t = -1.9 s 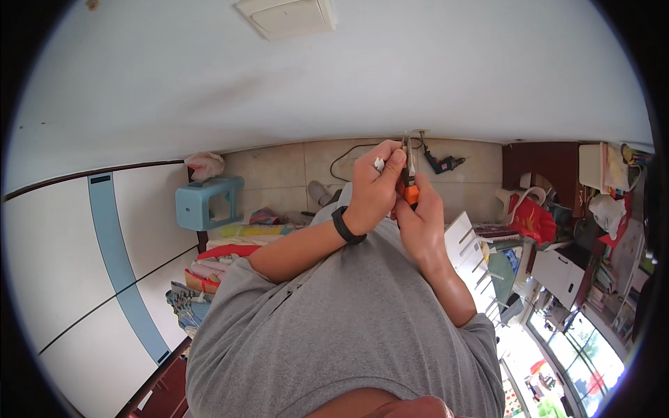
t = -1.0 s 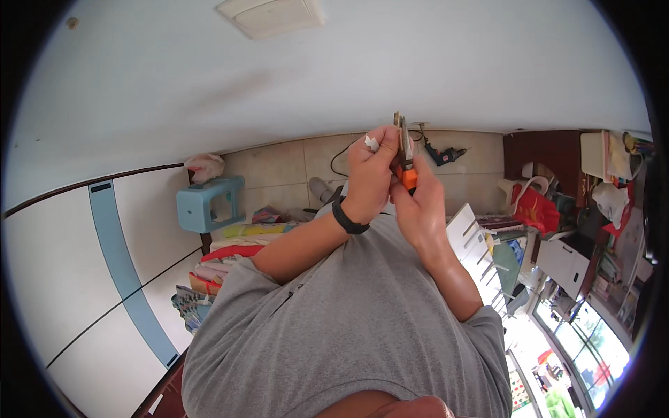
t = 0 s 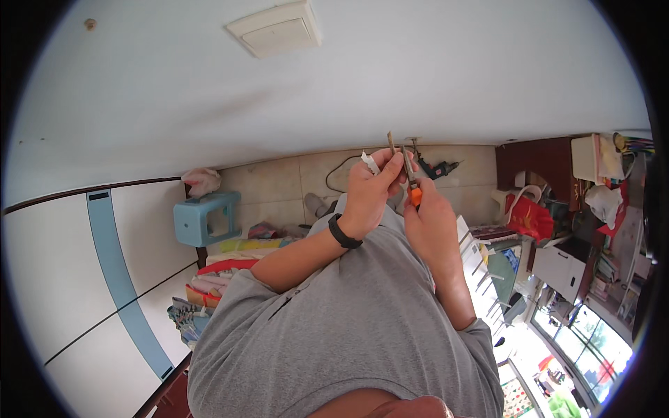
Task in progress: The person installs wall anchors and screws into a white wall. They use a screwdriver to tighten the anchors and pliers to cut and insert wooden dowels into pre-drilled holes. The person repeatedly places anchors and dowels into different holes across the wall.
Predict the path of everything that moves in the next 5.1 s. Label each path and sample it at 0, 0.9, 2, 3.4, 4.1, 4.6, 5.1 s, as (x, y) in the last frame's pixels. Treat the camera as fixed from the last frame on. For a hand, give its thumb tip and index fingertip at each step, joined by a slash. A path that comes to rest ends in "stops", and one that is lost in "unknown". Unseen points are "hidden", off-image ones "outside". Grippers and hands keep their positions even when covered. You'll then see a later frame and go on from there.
orange-handled pliers: (412, 181) (467, 212) (523, 216) (578, 196) (585, 197) (585, 197) hidden
thin wooden dowel: (391, 143) (448, 186) (524, 184) (565, 202) (570, 202) (573, 184) (576, 158)
white wall anchor: (370, 163) (432, 181) (519, 171) (565, 194) (569, 195) (570, 186) (570, 165)
left hand: (397, 154)/(410, 156) (446, 194)/(439, 205) (521, 188)/(515, 194) (566, 204)/(563, 208) (570, 204)/(567, 209) (573, 197)/(571, 202) (578, 164)/(576, 174)
right hand: (411, 205)/(415, 186) (447, 218)/(452, 215) (515, 211)/(507, 212) (572, 197)/(574, 193) (566, 198)/(567, 196) (569, 201)/(569, 202) (579, 168)/(582, 167)

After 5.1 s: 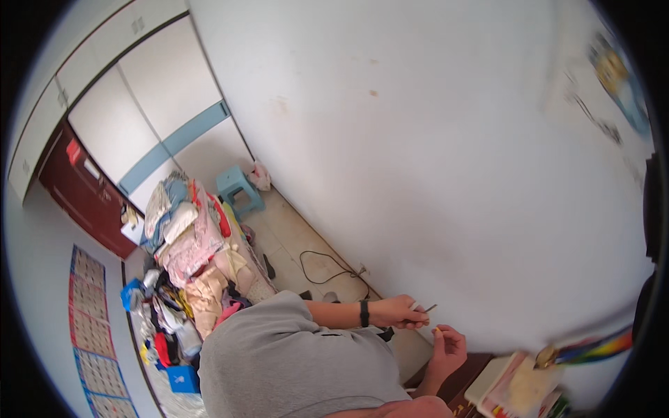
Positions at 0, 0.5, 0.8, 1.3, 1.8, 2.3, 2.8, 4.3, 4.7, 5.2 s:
thin wooden dowel: (430, 308) (351, 231) (320, 227) (291, 205) (295, 174) (272, 165) (282, 168) stops
white wall anchor: (414, 306) (337, 235) (309, 232) (280, 210) (283, 177) (265, 162) (273, 165) stops
yellow wall anchor: (434, 330) (351, 242) (324, 221) (321, 161) (308, 97) (313, 84) stops
left hand: (429, 317)/(421, 327) (350, 237)/(347, 248) (318, 230)/(319, 239) (291, 208)/(294, 214) (293, 178)/(293, 185) (269, 168)/(264, 173) (277, 172)/(272, 176) stops
right hand: (438, 332)/(442, 334) (354, 244)/(357, 241) (327, 223)/(329, 220) (323, 166)/(323, 158) (312, 101)/(307, 94) (316, 88)/(311, 84) (314, 85)/(307, 81) (314, 81)/(309, 81) (309, 91)/(307, 89) (314, 83)/(315, 83)

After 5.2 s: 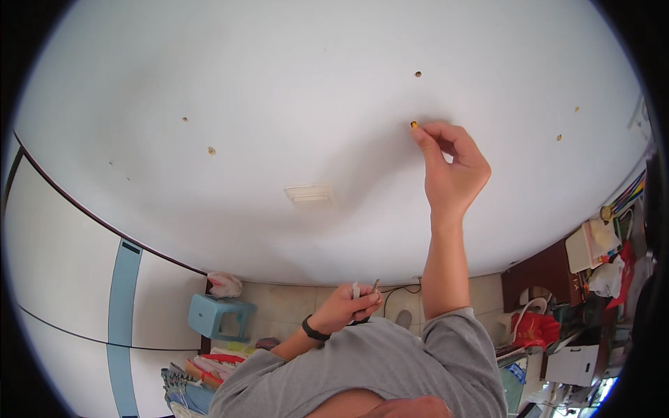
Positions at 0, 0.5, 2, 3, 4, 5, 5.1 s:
thin wooden dowel: (375, 285) (378, 278) (374, 254) (366, 271) (388, 266) (449, 275) (451, 272)
white wall anchor: (355, 291) (357, 281) (354, 262) (346, 282) (369, 277) (439, 271) (443, 270)
left hand: (376, 294)/(377, 305) (377, 287)/(376, 298) (379, 265)/(384, 268) (373, 283)/(378, 287) (391, 275)/(397, 283) (449, 283)/(445, 292) (452, 280)/(447, 289)
right hand: (420, 130)/(426, 130) (425, 134)/(430, 130) (432, 130)/(435, 133) (423, 123)/(427, 124) (402, 280)/(401, 272) (497, 296)/(496, 292) (520, 299)/(520, 296)

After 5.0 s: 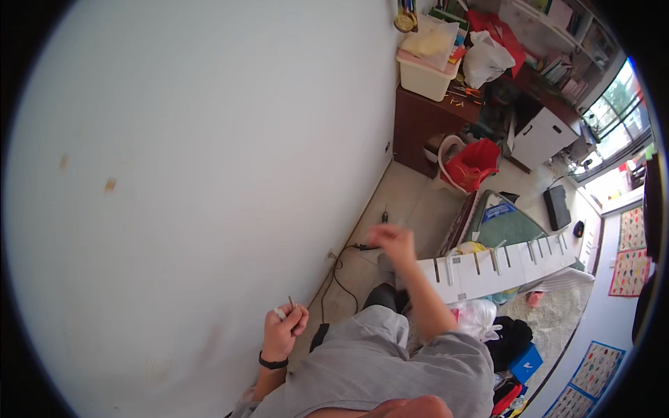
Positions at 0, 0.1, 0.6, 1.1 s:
thin wooden dowel: (292, 303) (297, 290) (317, 262) (309, 241)
white wall anchor: (279, 312) (286, 301) (308, 272) (304, 252)
left hand: (299, 308)/(306, 316) (303, 296)/(310, 304) (323, 267)/(327, 273) (319, 248)/(326, 257)
right hand: (375, 234)/(372, 230) (413, 188)/(411, 186) (462, 114)/(459, 109) (440, 124)/(441, 118)

